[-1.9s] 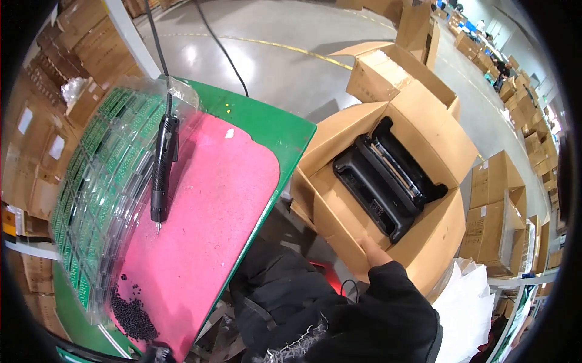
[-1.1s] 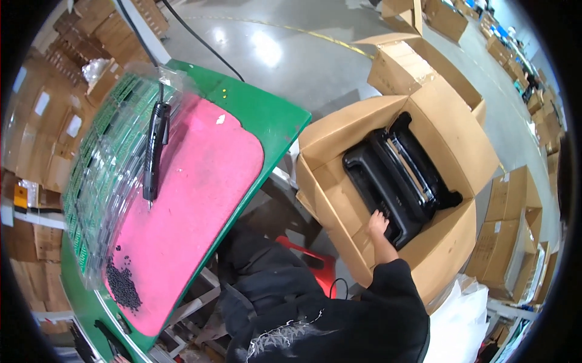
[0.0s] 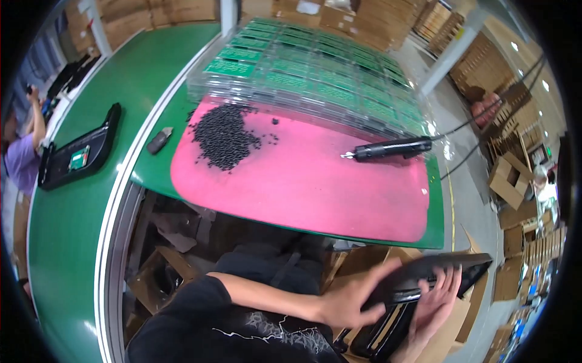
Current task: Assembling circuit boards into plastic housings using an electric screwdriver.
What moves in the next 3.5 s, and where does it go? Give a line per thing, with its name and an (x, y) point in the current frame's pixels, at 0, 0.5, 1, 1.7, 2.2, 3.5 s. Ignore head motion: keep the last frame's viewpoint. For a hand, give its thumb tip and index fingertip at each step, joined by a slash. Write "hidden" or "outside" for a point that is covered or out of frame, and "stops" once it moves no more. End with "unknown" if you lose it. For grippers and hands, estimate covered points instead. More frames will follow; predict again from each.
black plastic housing: (427, 275) (331, 202) (325, 199) (315, 214) stops
green circuit board: (230, 68) (230, 68) (229, 72) (341, 161) (327, 207) (320, 185)
left hand: (380, 309)/(394, 259) (249, 169)/(242, 152) (219, 62)/(225, 60) (309, 175)/(335, 171) (287, 213)/(316, 177) (287, 204)/(303, 170)
right hand: (452, 298)/(455, 265) (346, 244)/(340, 216) (331, 241)/(331, 206) (365, 167)/(361, 161) (363, 217)/(363, 194) (348, 216)/(350, 179)

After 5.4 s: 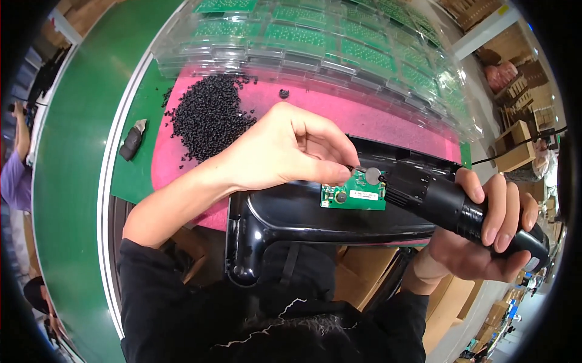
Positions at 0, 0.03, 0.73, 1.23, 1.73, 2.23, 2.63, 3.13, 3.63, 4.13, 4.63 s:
black electric screwdriver: (459, 211) (459, 209) (445, 218) (437, 220) (428, 222) (455, 222) (460, 192) (448, 173) (446, 214) (418, 189) (417, 172)
small black screw: (352, 168) (351, 167) (348, 168) (344, 167) (343, 171) (375, 188) hidden hidden hidden hidden hidden
left hand: (341, 178)/(349, 160) (342, 177)/(349, 159) (341, 179)/(348, 162) (336, 177)/(343, 164) (334, 179)/(341, 169) (328, 179)/(338, 174) (336, 187)/(334, 176) (328, 198)/(333, 188) (337, 202)/(340, 189) (312, 204)/(316, 183) (288, 227)/(287, 218)
right hand: (524, 267)/(529, 226) (522, 268)/(528, 229) (503, 283)/(513, 245) (489, 293)/(505, 255) (473, 312)/(498, 265) (502, 290)/(512, 240) (500, 204)/(488, 165) (483, 184)/(462, 151) (519, 256)/(514, 217) (492, 220)/(471, 166) (450, 172)/(426, 134)

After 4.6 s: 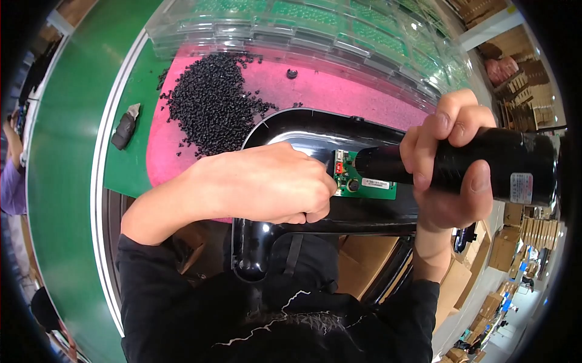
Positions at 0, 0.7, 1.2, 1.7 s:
black electric screwdriver: (455, 166) (468, 200) (466, 219) (459, 232)
left hand: (295, 217)/(294, 208) (344, 173)/(342, 159) (349, 180)/(358, 169) (351, 199)/(358, 187)
right hand: (484, 168)/(454, 125) (539, 251)/(530, 205) (520, 289)/(526, 240) (511, 295)/(514, 242)

